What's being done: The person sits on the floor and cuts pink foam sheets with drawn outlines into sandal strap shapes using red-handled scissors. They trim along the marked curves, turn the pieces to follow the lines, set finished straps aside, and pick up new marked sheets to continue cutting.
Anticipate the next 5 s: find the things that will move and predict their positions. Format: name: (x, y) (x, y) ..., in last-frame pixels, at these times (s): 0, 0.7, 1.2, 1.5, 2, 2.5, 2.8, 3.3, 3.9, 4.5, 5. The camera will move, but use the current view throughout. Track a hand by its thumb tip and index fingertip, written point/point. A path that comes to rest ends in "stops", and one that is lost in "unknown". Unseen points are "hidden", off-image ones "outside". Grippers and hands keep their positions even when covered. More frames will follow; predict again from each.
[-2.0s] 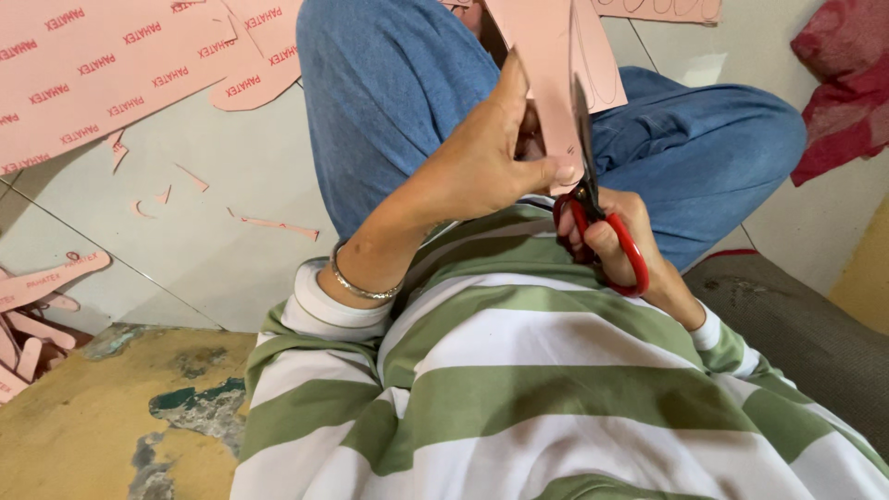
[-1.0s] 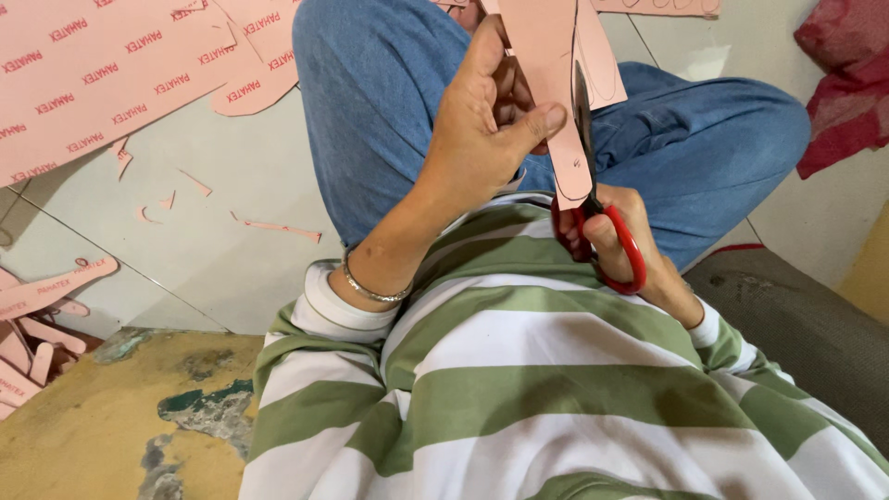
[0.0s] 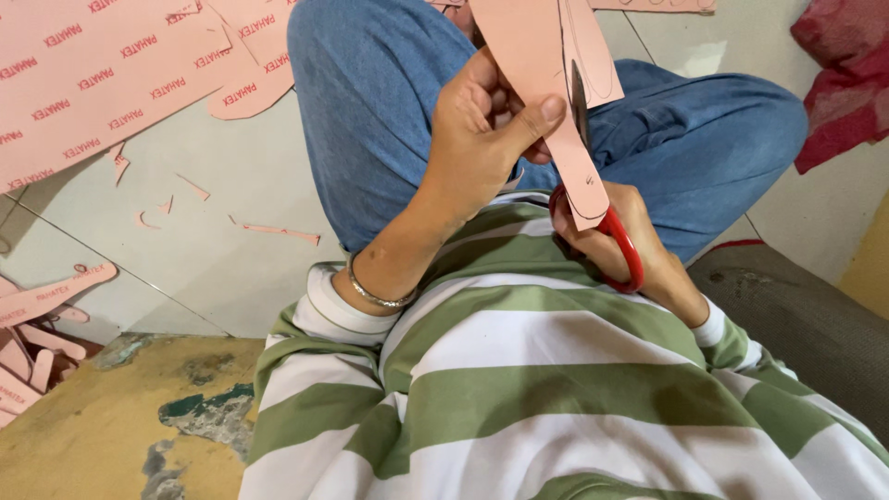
red-handled scissors: (606, 211) (595, 149) (585, 134) (591, 137) (589, 129) (601, 145) (592, 141) (599, 164) (591, 179) (589, 184) (594, 177)
pink foam sandal strap piece: (550, 92) (561, 107) (557, 108) (563, 122) (568, 134) (576, 147) (568, 139) (572, 156) (564, 164) (561, 160) (569, 181)
small pink foam sheet with drawn outlines: (594, 53) (605, 52) (601, 52) (602, 48) (601, 52) (599, 45) (602, 44) (596, 43) (591, 45) (580, 36) (568, 22)
left hand: (557, 99)/(548, 66) (571, 122)/(566, 89) (564, 110)/(558, 85) (562, 109)/(558, 89) (565, 116)/(561, 100) (579, 138)/(575, 122) (565, 116)/(565, 102) (574, 121)/(572, 118) (555, 97)/(557, 96) (547, 87)/(553, 76) (563, 94)/(567, 85)
right hand: (561, 220)/(563, 222) (556, 204)/(560, 206) (558, 202)/(564, 224) (558, 205)/(560, 206) (563, 206)/(574, 227) (565, 200)/(567, 203) (563, 204)/(565, 216) (567, 202)/(577, 216) (561, 209)/(568, 209) (563, 205)/(571, 214) (571, 201)/(571, 205)

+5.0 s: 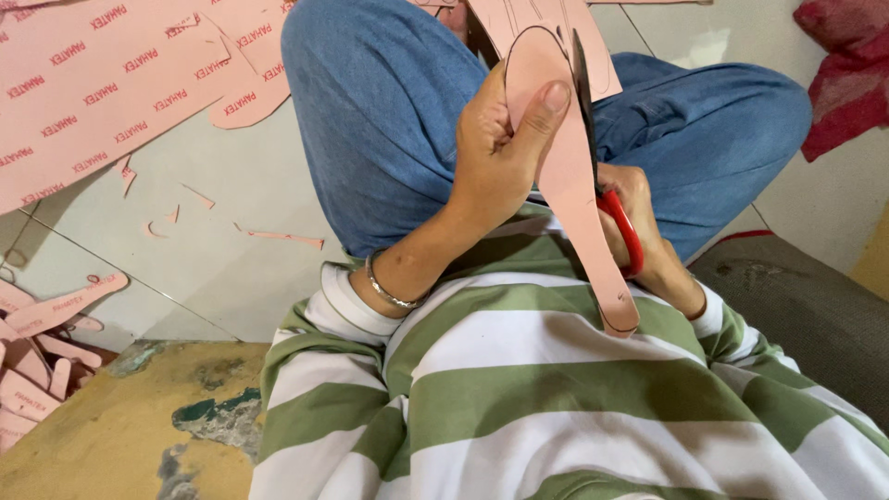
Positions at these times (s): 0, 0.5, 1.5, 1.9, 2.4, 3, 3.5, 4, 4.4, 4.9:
red-handled scissors: (594, 172) (594, 162) (592, 150) (603, 119) (617, 82) (611, 94) (611, 100) (611, 101) (614, 104) (630, 102)
pink foam sandal strap piece: (567, 178) (565, 185) (561, 184) (558, 167) (529, 125) (534, 138) (541, 143) (540, 145) stops
small pink foam sheet with drawn outlines: (556, 22) outside stops
left hand: (558, 92)/(563, 81) (560, 85)/(566, 74) (564, 88)/(568, 71) (551, 69)/(557, 42) outside/(570, 1) (582, 12)/(582, 20) (592, 19)/(587, 37) (584, 28)/(586, 39) (590, 32)/(590, 45) (588, 37)/(588, 50)
right hand: (572, 197)/(572, 201) (567, 187)/(567, 191) (570, 166)/(570, 183) (586, 155)/(579, 151) (596, 152)/(583, 113) (591, 144)/(575, 113) (580, 141)/(579, 138) (585, 130)/(582, 142) (586, 132)/(583, 143) (602, 141)/(612, 159)

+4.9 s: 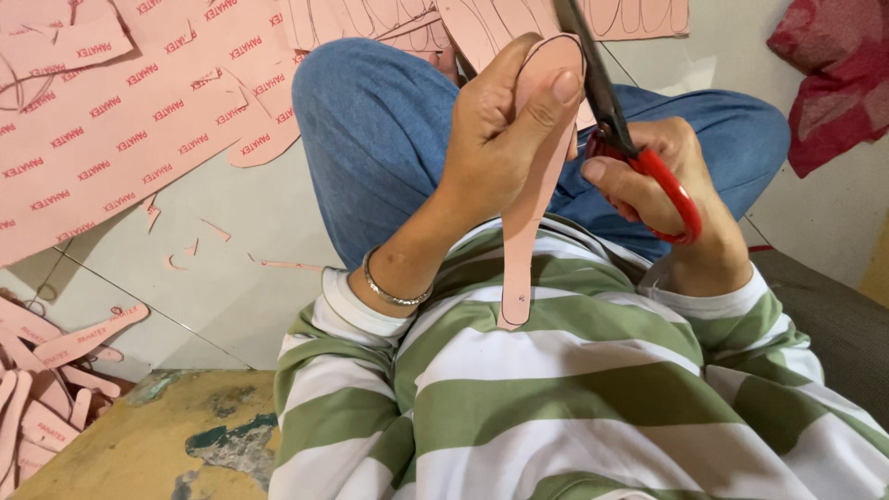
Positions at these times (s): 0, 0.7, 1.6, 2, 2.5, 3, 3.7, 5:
red-handled scissors: (615, 133) (679, 109) (673, 95) (617, 113) (599, 125) (592, 131) (582, 155) (592, 152)
pink foam sandal strap piece: (535, 181) (473, 92) (553, 126) (557, 121) (565, 139) (573, 162) (568, 188) (587, 211)
left hand: (569, 81)/(570, 91) (374, 12)/outside (537, 142)/(533, 135) (540, 143)/(536, 136) (554, 148)/(547, 146) (572, 113)/(569, 127) (539, 97)/(552, 121) (559, 126)/(569, 147)
right hand: (592, 169)/(603, 185) (630, 151)/(617, 153) (649, 124)/(627, 114) (590, 156)/(586, 138) (580, 154)/(570, 147) (559, 166)/(564, 165) (550, 198)/(556, 188) (555, 192)/(568, 202)

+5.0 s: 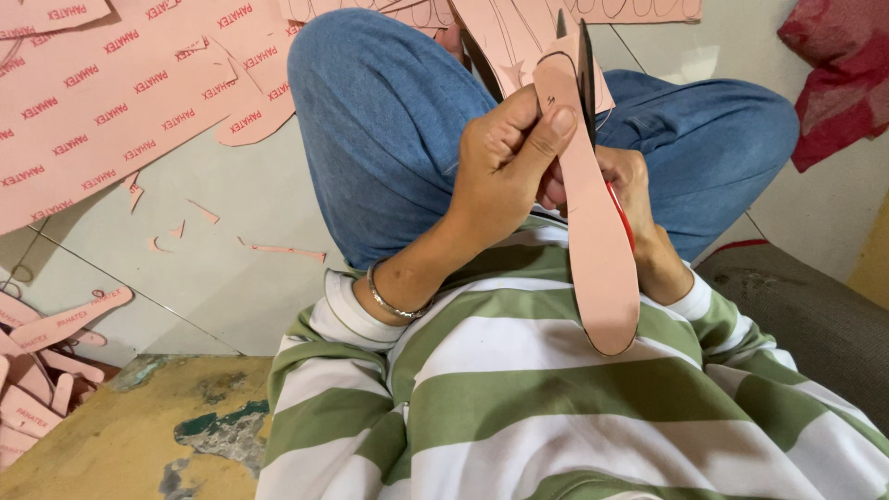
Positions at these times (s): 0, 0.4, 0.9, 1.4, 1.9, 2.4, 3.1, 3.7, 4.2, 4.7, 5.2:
red-handled scissors: (593, 139) (595, 144) (596, 128) (584, 109) (595, 138) (618, 118) (622, 124) (611, 129) (603, 120) (605, 110) (613, 127)
pink foam sandal strap piece: (588, 200) (586, 205) (592, 209) (590, 200) (580, 205) (572, 188) (554, 156) (570, 164) (559, 154) (569, 149) (584, 159)
left hand: (562, 111)/(571, 134) (566, 117)/(579, 129) (570, 122)/(584, 135) (565, 119)/(572, 134) (570, 114)/(566, 121) (548, 95)/(556, 95) (583, 86)/(589, 93) (582, 98)/(583, 108) (583, 49)/(575, 96) (580, 39)/(589, 89) (589, 63)/(607, 83)
right hand: (554, 179)/(566, 190) (559, 177)/(572, 183) (565, 172)/(580, 194) (559, 165)/(573, 191) (564, 155)/(567, 159) (589, 135)/(584, 142) (620, 194)/(590, 104) (617, 189)/(591, 147) (605, 177)/(578, 130) (609, 169)/(580, 120) (613, 180)/(575, 118)

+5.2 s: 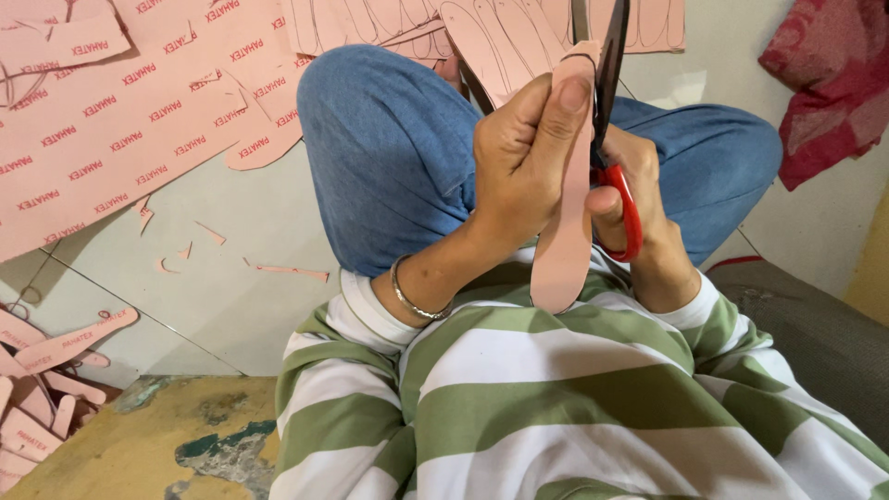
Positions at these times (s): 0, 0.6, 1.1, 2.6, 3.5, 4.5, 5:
red-handled scissors: (600, 150) (608, 140) (612, 124) (577, 145) (596, 143) (693, 117) (766, 177)
pink foam sandal strap piece: (574, 181) (570, 185) (552, 182) (425, 152) (408, 157) (187, 62) outside
left hand: (573, 93)/(592, 111) (579, 94)/(589, 119) (576, 84)/(573, 115) (564, 87)/(562, 84) (576, 92)/(577, 90) (289, 80)/(282, 82) outside
right hand: (602, 200)/(565, 143) (625, 201)/(594, 162) (638, 181)/(606, 161) (579, 202)/(556, 184) (607, 204)/(567, 176) (720, 121)/(666, 165) (807, 148)/(754, 177)

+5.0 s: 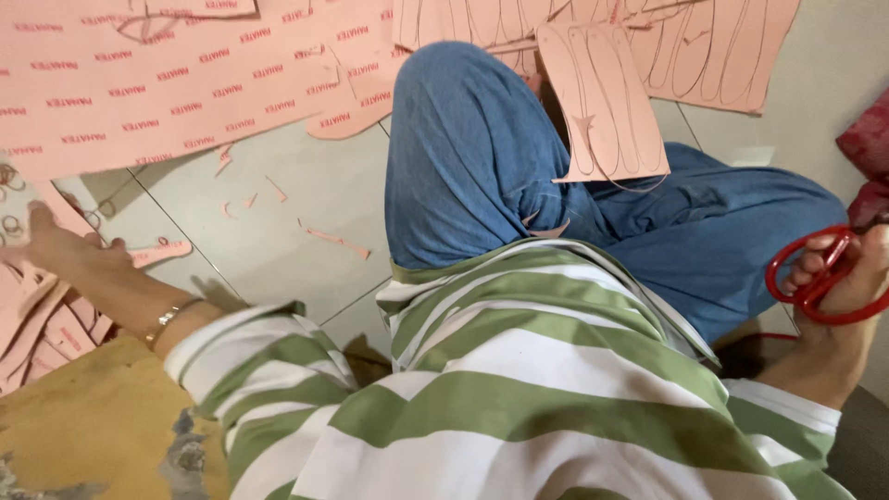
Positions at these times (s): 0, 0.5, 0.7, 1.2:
red-handled scissors: (833, 264) (834, 293) (775, 278) hidden
small pink foam sheet with drawn outlines: (603, 103) (603, 103) (604, 97) outside
left hand: (38, 204)/(55, 208) (478, 144)/(470, 85) (564, 182)/(592, 131) (367, 86)/(367, 70)
right hand: (885, 244)/(820, 261) (843, 261)/(821, 273) (778, 257)/(766, 264) (679, 230)/(690, 238)

